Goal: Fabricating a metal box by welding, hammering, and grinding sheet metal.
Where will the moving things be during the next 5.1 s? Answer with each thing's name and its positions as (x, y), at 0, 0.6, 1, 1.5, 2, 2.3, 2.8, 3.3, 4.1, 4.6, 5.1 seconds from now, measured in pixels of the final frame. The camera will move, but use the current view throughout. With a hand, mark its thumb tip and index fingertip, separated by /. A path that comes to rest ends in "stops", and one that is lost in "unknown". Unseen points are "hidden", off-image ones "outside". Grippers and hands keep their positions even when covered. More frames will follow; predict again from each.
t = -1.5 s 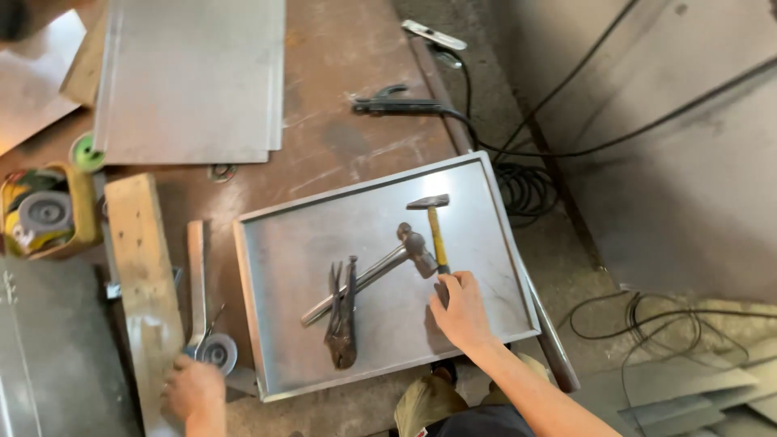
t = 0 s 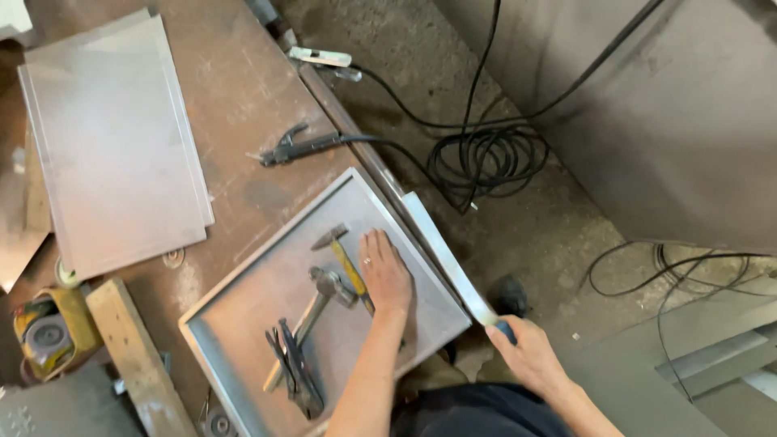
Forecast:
flat steel bar with blue handle: (455, 267) (446, 275) (427, 253) (469, 270) (529, 281) (514, 315) (471, 259) (404, 259) (478, 302) (355, 298) (366, 283)
yellow-handled hammer: (347, 267) (347, 267) (347, 267) (347, 267) (347, 267) (347, 267) (347, 267) (347, 267) (347, 267) (347, 267) (373, 291)
steel-handled ball-peen hammer: (308, 318) (308, 318) (308, 318) (308, 318) (308, 318) (308, 318) (308, 318) (308, 318) (308, 318) (308, 318) (278, 381)
black locking pliers: (295, 370) (295, 370) (295, 370) (295, 370) (295, 370) (295, 370) (295, 370) (295, 370) (295, 370) (308, 362) (272, 390)
shallow sheet metal tray: (325, 316) (327, 312) (329, 304) (324, 304) (317, 312) (316, 316) (317, 319) (310, 336) (310, 344) (309, 359) (309, 359)
left hand: (392, 250)/(379, 235) (401, 254)/(384, 232) (401, 254)/(383, 232) (402, 254)/(384, 232) (400, 256)/(382, 235) (399, 258)/(382, 237) (399, 264)/(382, 243) (394, 265)/(375, 246) (382, 281)/(366, 256) (325, 371)/(297, 365) (287, 424)/(276, 416)
right hand: (491, 332)/(497, 332) (479, 321)/(494, 325) (463, 298)/(481, 308) (500, 331)/(516, 339) (533, 359)/(539, 389) (540, 388)/(546, 406) (477, 328)/(489, 344) (440, 301)/(460, 302) (512, 364)/(536, 367) (393, 353)/(420, 331) (400, 345)/(417, 323)

